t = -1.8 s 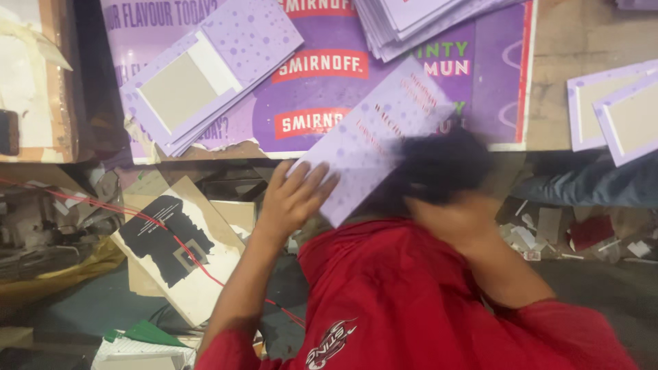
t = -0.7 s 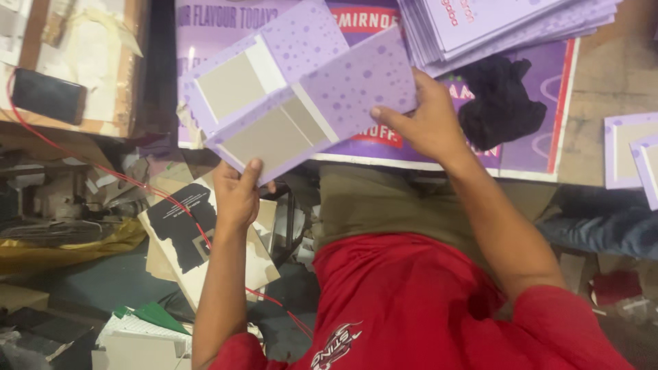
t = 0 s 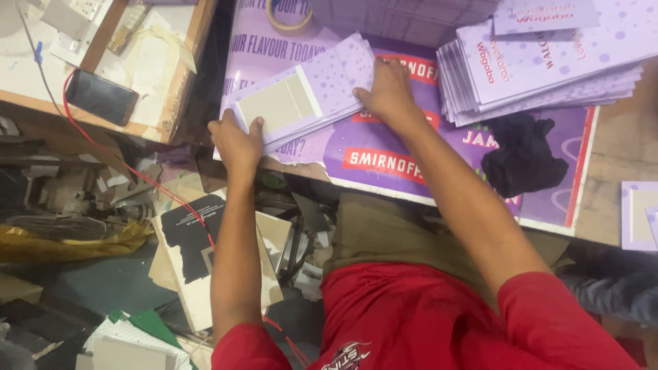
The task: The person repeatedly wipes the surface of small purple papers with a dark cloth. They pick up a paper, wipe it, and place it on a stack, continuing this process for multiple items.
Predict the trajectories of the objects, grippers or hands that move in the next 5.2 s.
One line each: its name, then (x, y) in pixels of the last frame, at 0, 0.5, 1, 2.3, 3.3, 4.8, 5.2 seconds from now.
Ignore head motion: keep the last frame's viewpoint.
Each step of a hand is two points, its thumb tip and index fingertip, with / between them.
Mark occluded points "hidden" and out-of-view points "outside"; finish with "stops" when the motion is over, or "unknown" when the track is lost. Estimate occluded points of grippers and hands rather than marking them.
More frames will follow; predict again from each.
dark cloth: (522, 154) (522, 154) (522, 154) (418, 193) (541, 177) (616, 189) (616, 189)
purple dotted paper card: (300, 95) (320, 96) stops
purple dotted paper card: (545, 15) (545, 15) (604, 62) (424, 178) (415, 194) (408, 183) (415, 171)
left hand: (260, 122)/(234, 114) (448, 109)/(433, 65) (530, 55)/(549, 22) (396, 170)/(363, 155) (358, 205)/(362, 198) (357, 201)/(359, 195) (454, 215)/(449, 152)
right hand: (356, 95)/(380, 63) (533, 42)/(589, 21) unknown

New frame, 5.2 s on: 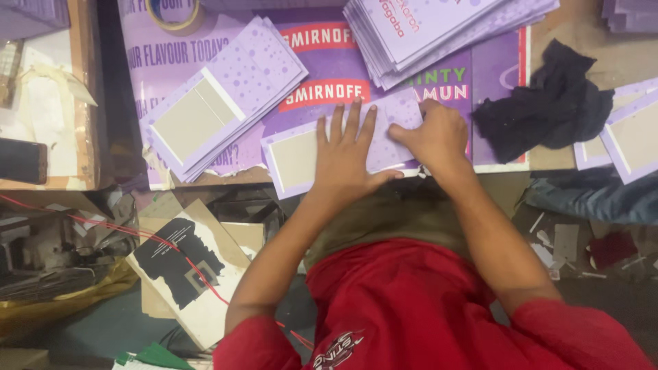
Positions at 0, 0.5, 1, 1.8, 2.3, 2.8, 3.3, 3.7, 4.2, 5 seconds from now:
purple dotted paper card: (344, 144) (341, 143) (341, 148) (331, 154) (354, 147) (350, 141) (341, 151) (203, 94) (213, 99) (213, 99)
purple dotted paper card: (447, 14) (447, 14) (447, 14) (447, 14) (447, 14) (447, 14) (447, 14) (447, 14) outside (475, 81)
left hand: (393, 178)/(366, 117) (381, 172)/(373, 118) (384, 170)/(372, 116) (382, 168)/(372, 118) (373, 171)/(361, 127) (379, 181)/(346, 120) (370, 179)/(332, 112) (254, 146)/(189, 59) (424, 44)/outside (330, 130)/(327, 116)
right hand: (391, 132)/(417, 119) (387, 106)/(415, 96) (383, 109)/(405, 99) (394, 157)/(405, 132) (410, 148)/(416, 129) (394, 156)/(406, 141) (382, 164)/(387, 146) (445, 136)/(453, 121) unknown

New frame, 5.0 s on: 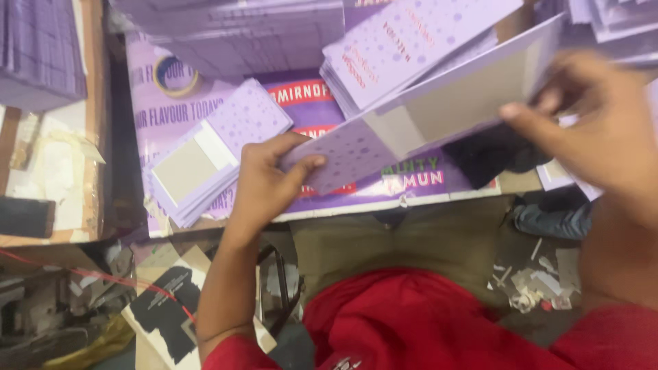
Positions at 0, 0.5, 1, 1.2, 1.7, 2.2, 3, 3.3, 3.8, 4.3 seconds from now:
dark cloth: (493, 152) (493, 152) (493, 152) (493, 152) (493, 152) (493, 152) (493, 152) (493, 152) (496, 130) (384, 166)
purple dotted paper card: (422, 111) (380, 148) (348, 169) (342, 172) (338, 168) (338, 166) (318, 175) (333, 173) (329, 168) (348, 153)
left hand: (318, 159)/(316, 147) (341, 174)/(343, 167) (393, 216)/(380, 216) (391, 195)/(351, 139) (385, 189)/(355, 134) (364, 184)/(347, 148) (338, 158)/(307, 125) (365, 222)/(354, 152) (365, 199)/(363, 173) (329, 206)/(301, 148)
right hand: (512, 102)/(524, 108) (431, 139)/(476, 91) (397, 153)/(410, 124) (388, 164)/(406, 139) (381, 161)/(404, 130) (400, 161)/(404, 160) (370, 194)/(383, 182) (384, 183)/(392, 164) (465, 132)/(512, 87) (378, 166)/(391, 144)

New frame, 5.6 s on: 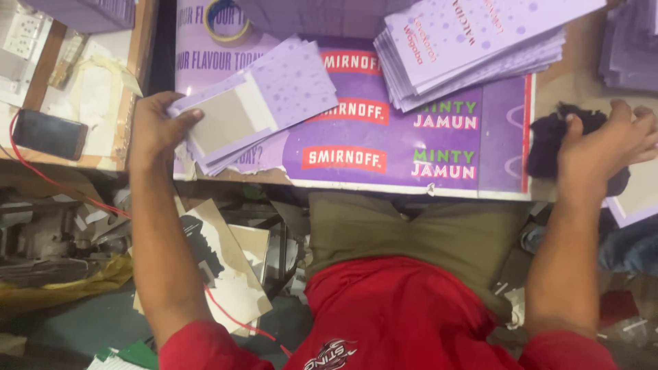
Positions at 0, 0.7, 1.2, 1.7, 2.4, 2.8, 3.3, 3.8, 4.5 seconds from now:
purple dotted paper card: (252, 101) (270, 97) stops
purple dotted paper card: (483, 31) (516, 5) (510, 2) outside (407, 198) (400, 193) (379, 158) stops
left hand: (205, 115)/(198, 103) (480, 69)/(465, 7) (474, 65)/(454, 15) (487, 59)/(470, 7) (364, 182)/(367, 161) (376, 195)/(368, 166) (408, 193)/(407, 130) (349, 169)/(305, 143) (338, 156)/(335, 142)
right hand: (571, 124)/(607, 106) (571, 21)/(613, 16) (574, 7)/outside unknown

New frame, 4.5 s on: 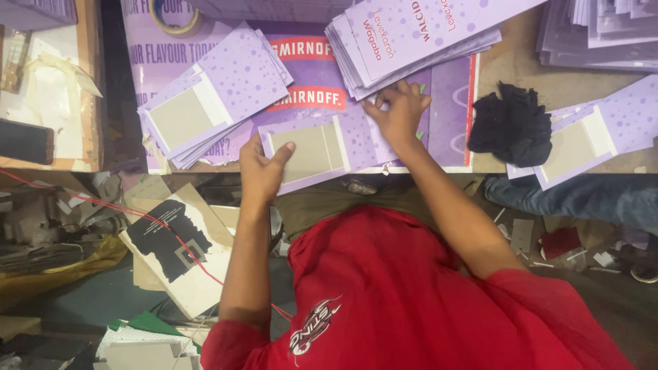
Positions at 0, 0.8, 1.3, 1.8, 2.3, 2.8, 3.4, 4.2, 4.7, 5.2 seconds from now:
dark cloth: (510, 124) (510, 124) (510, 124) (510, 124) (510, 124) (510, 124) (510, 124) (524, 137) (356, 153) (429, 109)
purple dotted paper card: (329, 146) (324, 147) (331, 155) (318, 142) (334, 151) (327, 148) (341, 133) (338, 136) (342, 141) (336, 144)
left hand: (290, 145)/(285, 130) (281, 148)/(278, 135) (285, 161)/(280, 146) (279, 154)/(273, 141) (328, 146)/(316, 123) (346, 142)/(337, 111) (350, 158)/(339, 120) (322, 109)/(307, 98) (329, 150)/(313, 112) (335, 163)/(306, 113)
right hand: (365, 109)/(379, 108) (376, 157)/(371, 107) (366, 120)/(374, 104) (384, 170)/(375, 118) (370, 143)/(389, 112) (367, 147)/(368, 128) (381, 146)/(382, 129) (445, 131)/(481, 109) (349, 151)/(353, 127) (419, 103)/(432, 82)

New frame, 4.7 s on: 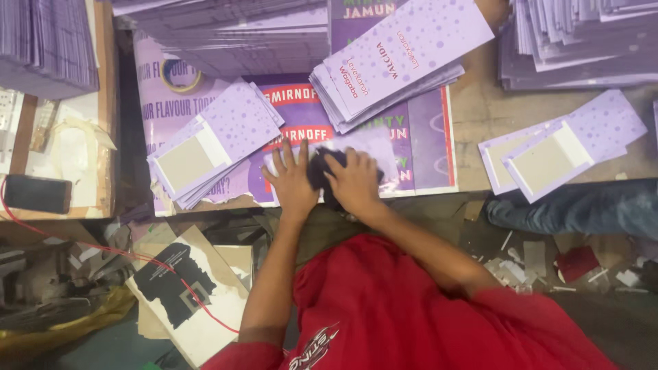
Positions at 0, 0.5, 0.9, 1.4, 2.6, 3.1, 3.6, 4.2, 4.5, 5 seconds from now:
dark cloth: (337, 173) (397, 129) (378, 163) (329, 178) (457, 162) (468, 163) stops
purple dotted paper card: (331, 170) (325, 173) (326, 190) (345, 173) (271, 168) (205, 144) (193, 148) stops
purple dotted paper card: (406, 53) (406, 53) (406, 53) (406, 53) (406, 53) (402, 57) (362, 180) (299, 184) (307, 178) (306, 175)
left hand: (320, 179)/(303, 146) (326, 189)/(296, 147) (330, 198)/(312, 170) (323, 208)/(324, 183) (268, 190)/(268, 176) (245, 156)/(225, 139) (255, 141)/(291, 123) (275, 161)/(278, 154) (328, 154)/(326, 149) (333, 150)/(332, 140)
right hand: (336, 177)/(338, 155) (395, 130)/(404, 111) (396, 166)/(410, 148) (337, 177)/(338, 159) (484, 155)/(515, 140) (445, 45)/(475, 20) (431, 197)/(436, 205) (375, 185)/(370, 167) (347, 169)/(353, 155) (345, 161)/(362, 137)

